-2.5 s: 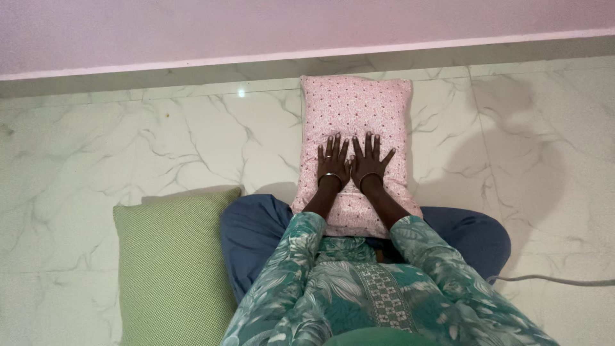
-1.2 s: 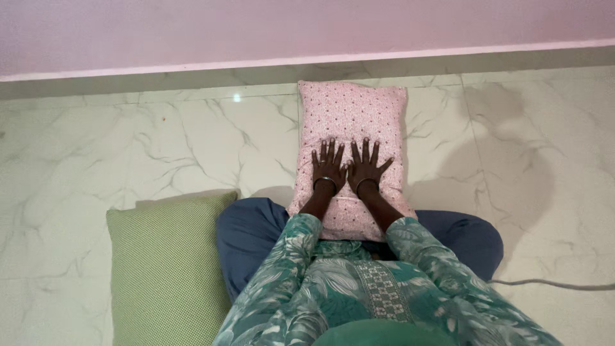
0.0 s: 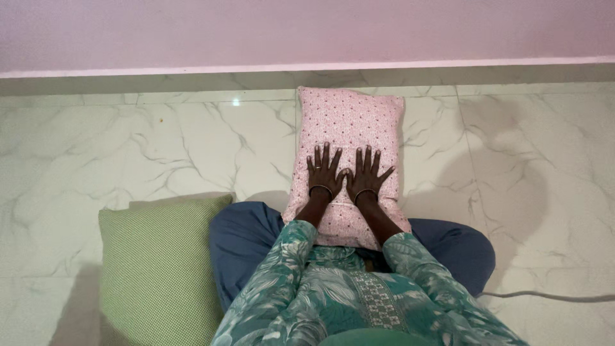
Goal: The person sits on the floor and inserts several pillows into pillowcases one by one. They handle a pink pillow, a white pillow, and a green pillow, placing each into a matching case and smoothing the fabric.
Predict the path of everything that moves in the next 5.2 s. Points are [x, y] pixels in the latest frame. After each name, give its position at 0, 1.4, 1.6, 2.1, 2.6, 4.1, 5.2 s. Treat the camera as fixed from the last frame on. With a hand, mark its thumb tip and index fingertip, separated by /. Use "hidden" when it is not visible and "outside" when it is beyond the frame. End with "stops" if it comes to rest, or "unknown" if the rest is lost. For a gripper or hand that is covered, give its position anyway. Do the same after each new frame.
left hand: [345, 170]/[339, 148] [346, 174]/[347, 149] [350, 174]/[346, 148] [351, 163]/[342, 161] [353, 162]/[339, 155] [346, 153]/[334, 135] [337, 157]/[320, 135]
right hand: [348, 171]/[360, 149] [350, 174]/[365, 149] [350, 173]/[365, 143] [357, 164]/[361, 162] [357, 162]/[363, 165] [353, 156]/[365, 141] [354, 157]/[365, 137]

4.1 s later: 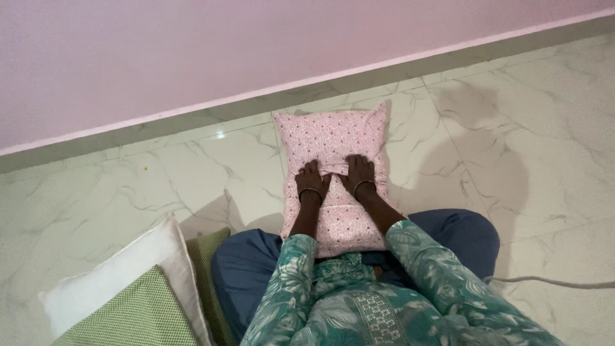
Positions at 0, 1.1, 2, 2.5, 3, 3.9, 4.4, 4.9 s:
pink patterned pillow: [336, 177] [335, 189] [325, 188] [336, 192] [347, 173] outside outside hidden
white pillow: [130, 288] [130, 288] [130, 288] [130, 288] [130, 288] [130, 288] [130, 288] outside
green checked pillowcase: [133, 317] [133, 317] [133, 317] [133, 317] [133, 317] [133, 317] [133, 317] outside
left hand: [331, 175]/[315, 159] [322, 180]/[301, 161] [270, 218]/[275, 225] [283, 212]/[279, 212] [266, 207]/[271, 203] [272, 207]/[279, 206] [262, 216]/[262, 210] [214, 288]/[165, 288]
right hand: [338, 175]/[347, 157] [340, 176]/[346, 153] [380, 210]/[382, 218] [373, 208]/[391, 196] [372, 170]/[377, 156] outside [587, 242]/outside [355, 200]/[354, 183]

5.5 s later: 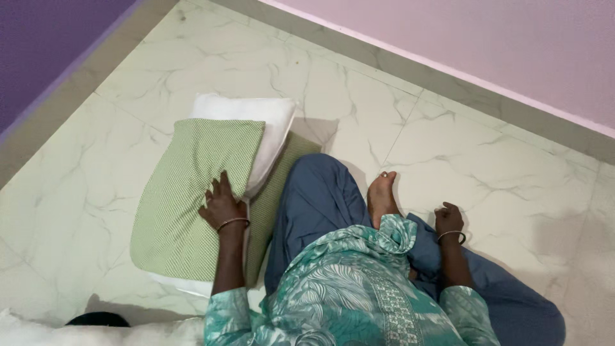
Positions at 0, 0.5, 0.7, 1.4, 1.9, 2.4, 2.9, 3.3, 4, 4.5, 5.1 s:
white pillow: [219, 187] [372, 112] [483, 164] [467, 167] [495, 162] [482, 166] [482, 166] [461, 171] [477, 165] stops
green checked pillowcase: [197, 197] [332, 122] [445, 144] [464, 148] [464, 148] [463, 146] [430, 153] [418, 152] [433, 150] [437, 152] [413, 171]
green checked pillow: [274, 192] [274, 192] [274, 192] [274, 192] [272, 165] [264, 166] [313, 168] stops
left hand: [243, 202]/[220, 172] [320, 159]/[338, 135] [412, 185]/[428, 174] [366, 159]/[359, 151] [315, 155]/[307, 141] [297, 155]/[285, 135] [388, 180]/[375, 158] [391, 194]/[372, 165] [377, 197]/[381, 170] [371, 184]/[372, 179] [267, 156]/[275, 147]
right hand: [433, 204]/[443, 197] [447, 202]/[448, 196] [506, 219]/[491, 206] [543, 240]/[539, 235] [502, 224]/[522, 221] [492, 196]/[503, 195] [395, 216]/[395, 209] [498, 221]/[523, 229] [512, 194]/[541, 186] [508, 169]/[526, 164] [589, 211]/[600, 200]

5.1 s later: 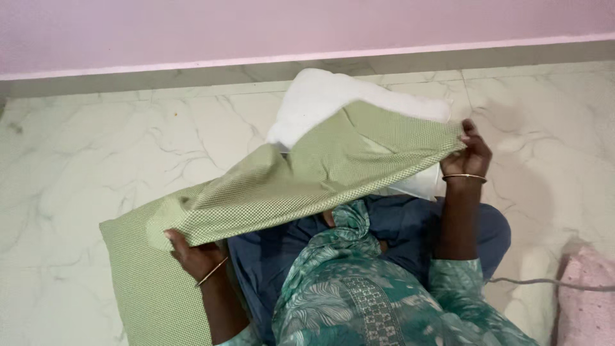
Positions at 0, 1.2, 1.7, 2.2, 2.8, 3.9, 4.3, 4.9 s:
white pillow: [360, 130] [360, 130] [415, 168] [455, 205] [457, 213] [437, 211] [440, 218] [422, 224]
green checked pillowcase: [307, 178] [273, 118] [301, 129] [302, 139] [298, 123] [288, 122] [295, 120] [300, 126]
left hand: [173, 232]/[180, 215] [285, 153]/[256, 138] [299, 178]/[288, 149] [273, 173]/[264, 151] [321, 156]/[310, 144] [327, 183]/[325, 172] [322, 178]/[321, 171] [312, 172]/[312, 166]
right hand: [461, 131]/[464, 118] [391, 184]/[410, 139] [424, 191]/[435, 179] [438, 191]/[456, 163] [435, 177]/[452, 159] [380, 181]/[382, 150] [383, 177]/[380, 166] [372, 196]/[359, 189]

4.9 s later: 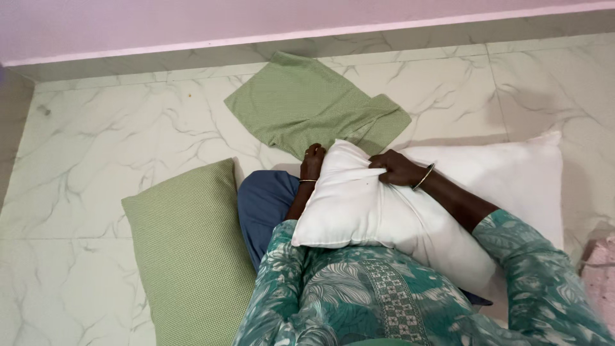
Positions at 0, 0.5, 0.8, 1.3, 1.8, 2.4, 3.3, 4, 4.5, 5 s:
white pillow: [437, 207] [435, 202] [447, 179] [447, 184] [456, 183] [453, 184] [440, 194] [439, 187] [453, 190] [447, 187]
green checked pillowcase: [309, 108] [306, 107] [299, 107] [297, 110] [301, 116] [305, 118] [282, 141] [334, 115] [325, 118] [326, 119]
left hand: [322, 155]/[322, 149] [318, 154]/[325, 137] [320, 159]/[325, 139] [308, 165]/[308, 159] [354, 166]/[339, 148] [355, 188]/[349, 195] [351, 116]/[351, 106] [372, 147]/[351, 123] [349, 184]/[345, 180] [348, 179]/[341, 178]
right hand: [384, 179]/[370, 172] [384, 165]/[372, 159] [401, 124]/[399, 108] [350, 183]/[322, 159] [350, 163]/[347, 151] [410, 117]/[418, 95] [400, 157]/[399, 130] [423, 124]/[438, 107] [366, 185]/[363, 164] [364, 196]/[357, 183]

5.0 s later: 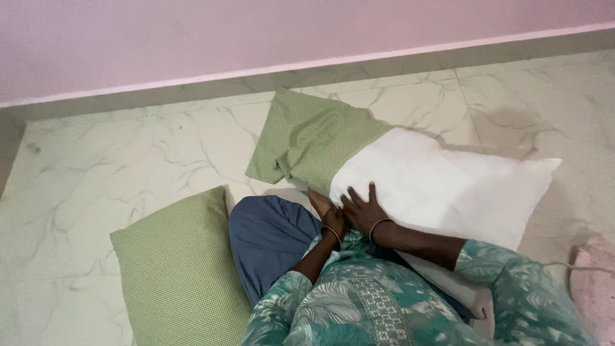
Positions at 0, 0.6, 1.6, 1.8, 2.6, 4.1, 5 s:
white pillow: [432, 202] [437, 186] [431, 185] [428, 194] [416, 206] [419, 187] [370, 168]
green checked pillowcase: [312, 141] [313, 149] [314, 140] [312, 143] [291, 140] [336, 134] [300, 132]
left hand: [337, 198]/[330, 198] [377, 229]/[376, 227] [358, 183]/[348, 158] [357, 189]/[346, 165] [366, 130]/[363, 113] [358, 205]/[358, 214] [341, 174]/[336, 158]
right hand: [353, 214]/[345, 202] [338, 187]/[333, 172] [408, 128]/[432, 122] [404, 146]/[422, 147] [347, 187]/[353, 148] [368, 228]/[352, 191] [332, 198]/[336, 177]

